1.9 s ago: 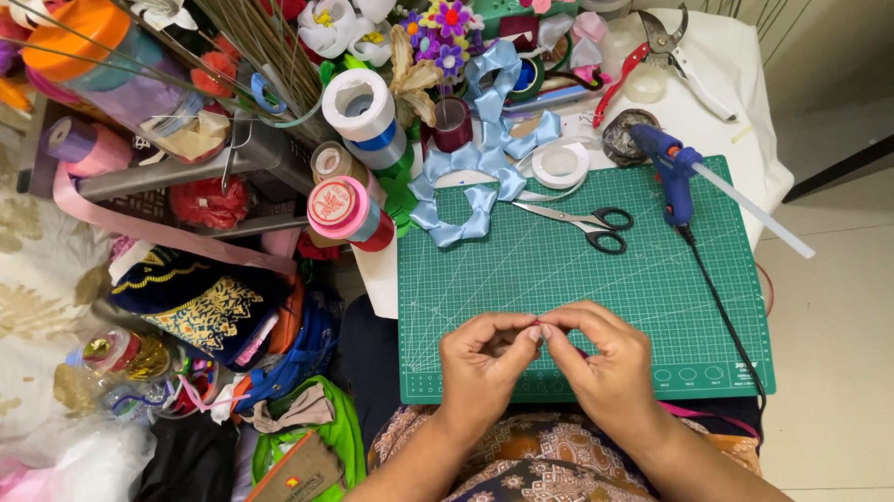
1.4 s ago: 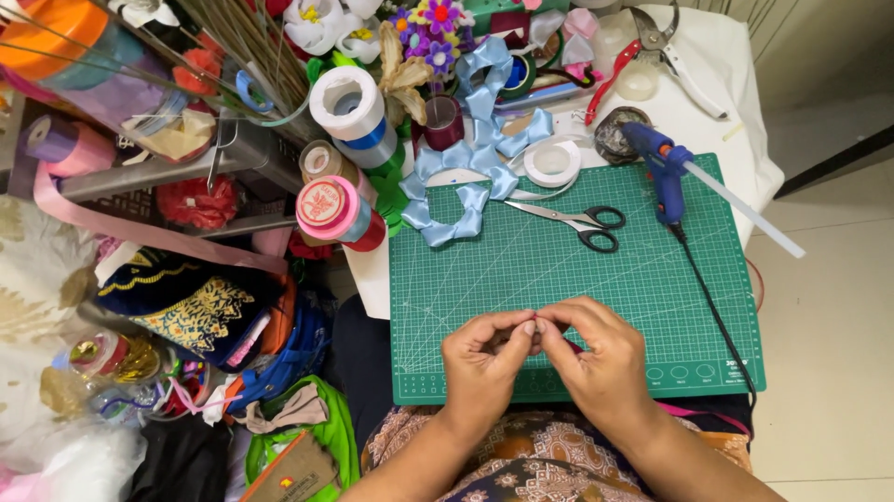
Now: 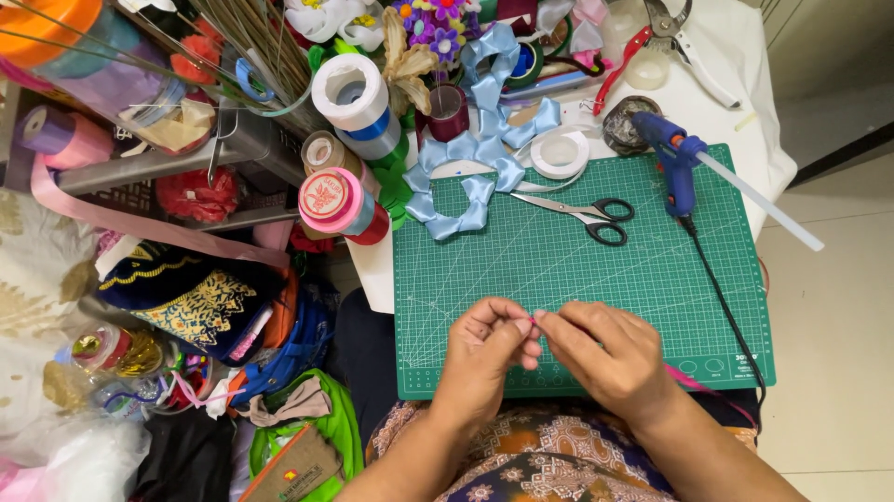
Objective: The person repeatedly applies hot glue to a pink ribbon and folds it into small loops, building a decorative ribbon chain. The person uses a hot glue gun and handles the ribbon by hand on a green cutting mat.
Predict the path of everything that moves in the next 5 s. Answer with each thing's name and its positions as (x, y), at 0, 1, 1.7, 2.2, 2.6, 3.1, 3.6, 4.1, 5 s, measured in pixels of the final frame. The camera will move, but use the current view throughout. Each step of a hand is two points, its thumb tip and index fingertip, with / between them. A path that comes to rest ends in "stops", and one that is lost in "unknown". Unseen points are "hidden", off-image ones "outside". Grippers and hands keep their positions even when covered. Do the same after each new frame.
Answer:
blue hot glue gun: (675, 152) (675, 152) (675, 152) (675, 152) (688, 153) (627, 362) (611, 358) stops
thin hot pink satin ribbon: (534, 319) (538, 307) (539, 316) (565, 331) (571, 333) (530, 303) (532, 303) (537, 301) (542, 303)
left hand: (528, 321)/(528, 321) (536, 316)/(536, 298) (538, 317)/(538, 307) (507, 313)/(508, 313) (508, 313)/(506, 311) (509, 304)/(509, 301) (508, 306)/(508, 303) (510, 306)/(512, 303) (513, 308)/(516, 304)
right hand: (547, 331)/(543, 318) (546, 316)/(545, 309) (544, 318)/(539, 315) (682, 211)/(732, 190) (672, 174)/(681, 162) (614, 376)/(610, 350) (603, 376)/(604, 355) (606, 373)/(607, 356) (607, 377)/(611, 364)

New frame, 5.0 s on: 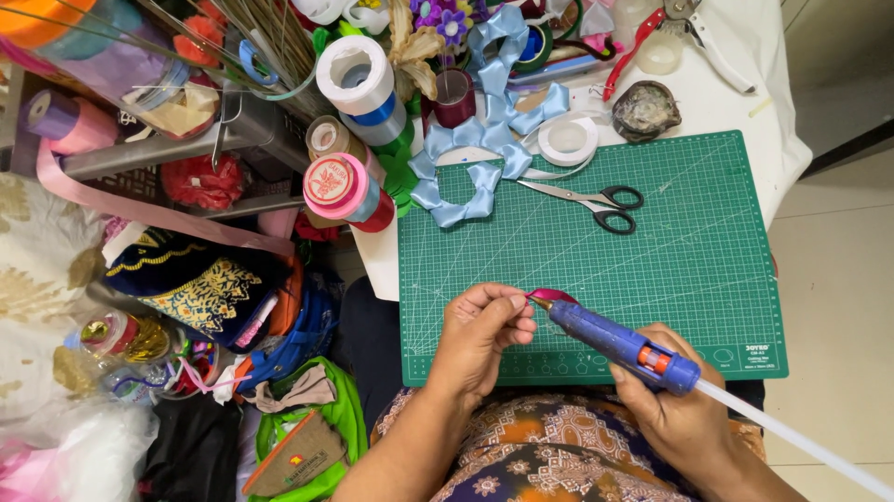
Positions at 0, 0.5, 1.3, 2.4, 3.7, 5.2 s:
blue hot glue gun: (626, 349) (652, 345) (687, 140) stops
thin hot pink satin ribbon: (550, 294) (542, 298) (591, 329) (543, 304) (542, 306) (548, 294)
left hand: (521, 299)/(524, 295) (516, 298)/(518, 294) (513, 297)/(515, 295) (534, 308)/(533, 299) (537, 305)/(535, 300) (547, 306)/(542, 284)
right hand: (616, 369)/(620, 357) (639, 370)/(643, 345) (665, 170)/(706, 140) (552, 308)/(542, 302) (555, 299)/(542, 301) (553, 297)/(551, 294)

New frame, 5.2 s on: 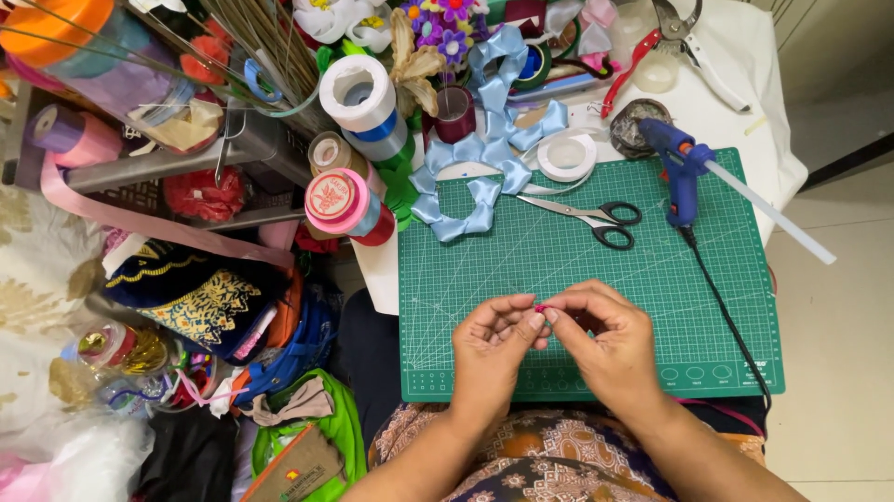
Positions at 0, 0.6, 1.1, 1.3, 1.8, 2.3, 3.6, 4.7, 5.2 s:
blue hot glue gun: (679, 158) (679, 158) (679, 158) (679, 158) (679, 158) (679, 158) (595, 364) stops
thin hot pink satin ribbon: (542, 310) (537, 319) (534, 318) (534, 318) (542, 325) (561, 339) (550, 297) (552, 293) (554, 291)
left hand: (541, 322)/(536, 299) (480, 304)/(533, 314) (535, 328)/(535, 316) (535, 327)/(535, 315) (525, 329)/(526, 323) (405, 318)/(405, 316) (490, 311)/(489, 307) (492, 313)/(493, 309) (493, 313)/(496, 310)
right hand: (548, 313)/(545, 309) (546, 320)/(541, 316) (544, 322)/(538, 318) (544, 321)/(541, 319) (565, 319)/(547, 309) (748, 373)/(724, 354) (589, 382)/(587, 352) (587, 376)/(590, 358) (588, 375)/(592, 360)

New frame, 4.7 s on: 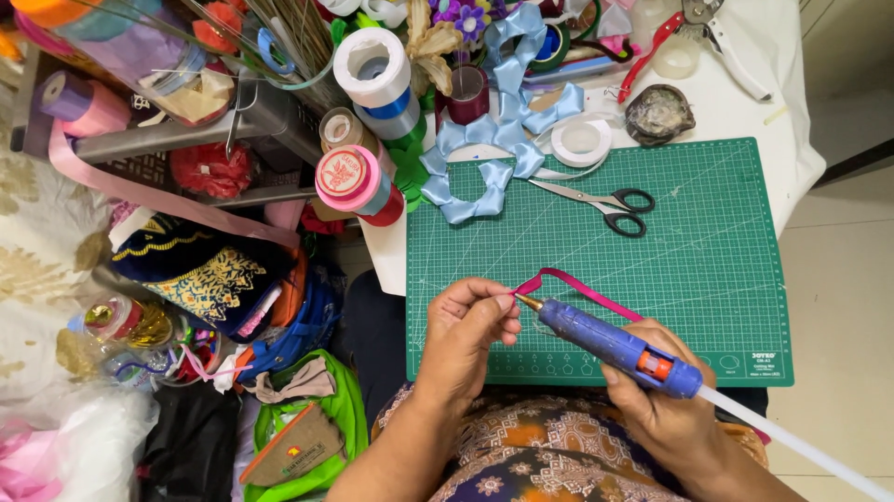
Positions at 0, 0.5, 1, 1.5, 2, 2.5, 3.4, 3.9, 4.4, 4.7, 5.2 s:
blue hot glue gun: (620, 349) (621, 347) (744, 169) (707, 142) (702, 138) (714, 134) stops
thin hot pink satin ribbon: (571, 282) (574, 279) (591, 293) (597, 295) (595, 297) (548, 296) (547, 299) (549, 298) (546, 300) (565, 310) (546, 303)
left hand: (509, 299)/(510, 295) (510, 299)/(513, 297) (498, 291)/(500, 289) (510, 297)/(510, 295) (512, 300)/(512, 299) (529, 309)/(531, 305) (535, 303)/(534, 297) (541, 308)/(539, 294) (545, 314)/(544, 293) (535, 304)/(534, 297) (539, 309)/(541, 301)
right hand: (605, 366)/(608, 348) (606, 365)/(609, 350) (727, 184)/(744, 180) (696, 160)/(701, 159) (690, 176)/(717, 156) (572, 308)/(539, 271) (553, 304)/(545, 299) (553, 308)/(550, 304) (554, 303)/(551, 306) (551, 309)/(543, 295) (560, 308)/(557, 296)

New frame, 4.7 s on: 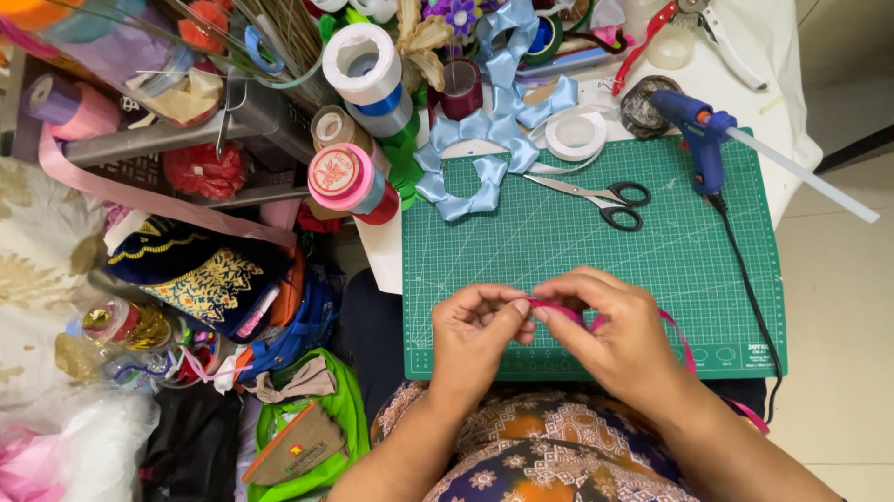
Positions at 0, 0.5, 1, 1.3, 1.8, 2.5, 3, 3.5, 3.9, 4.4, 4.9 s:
blue hot glue gun: (700, 128) (700, 128) (700, 128) (700, 128) (700, 128) (700, 128) (700, 128) (700, 128) (695, 125) (712, 266) (611, 343)
thin hot pink satin ribbon: (556, 308) (536, 302) (537, 292) (539, 292) (541, 296) (538, 300) (552, 307) (650, 317) (601, 302) (600, 306) (524, 290)
left hand: (526, 303)/(525, 295) (531, 308)/(532, 300) (536, 302)/(532, 290) (538, 303)/(535, 286) (539, 307)/(538, 295) (541, 311)/(539, 294) (532, 311)/(531, 303) (466, 290)/(467, 282) (482, 300)/(482, 292) (497, 297)/(498, 290) (503, 301)/(503, 292)
right hand: (542, 308)/(533, 295) (550, 307)/(547, 295) (545, 301)/(541, 293) (547, 301)/(541, 291) (551, 300)/(543, 294) (550, 300)/(546, 301) (575, 313)/(557, 303) unknown

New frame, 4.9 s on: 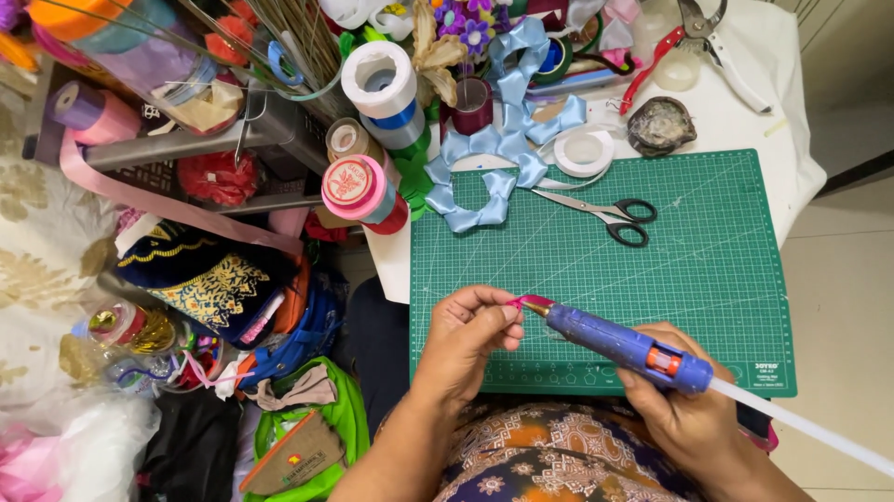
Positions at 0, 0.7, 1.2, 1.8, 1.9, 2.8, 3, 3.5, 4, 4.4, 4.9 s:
blue hot glue gun: (631, 350) (627, 349) (628, 349) (628, 349) (629, 350) (733, 193) (766, 218) (749, 135) (699, 149) stops
thin hot pink satin ribbon: (535, 300) (547, 298) (548, 297) (549, 296) (548, 297) (597, 216) (621, 255) (595, 313) (597, 313) (551, 296) (535, 314)
left hand: (514, 310)/(514, 301) (517, 312)/(518, 303) (518, 311)/(519, 302) (518, 311)/(519, 302) (518, 311)/(519, 301) (508, 312)/(509, 302) (484, 306)/(484, 296) (464, 300)/(462, 289) (504, 312)/(505, 303) (520, 319)/(520, 309) (528, 322)/(525, 312)
right hand: (621, 370)/(625, 345) (618, 369)/(623, 351) (616, 369)/(623, 350) (615, 368)/(623, 352) (617, 368)/(624, 352) (726, 215)/(706, 227) (779, 222)/(740, 238) (735, 153)/(732, 152) (694, 206)/(741, 173) (577, 305)/(558, 275) (538, 316)/(535, 311)

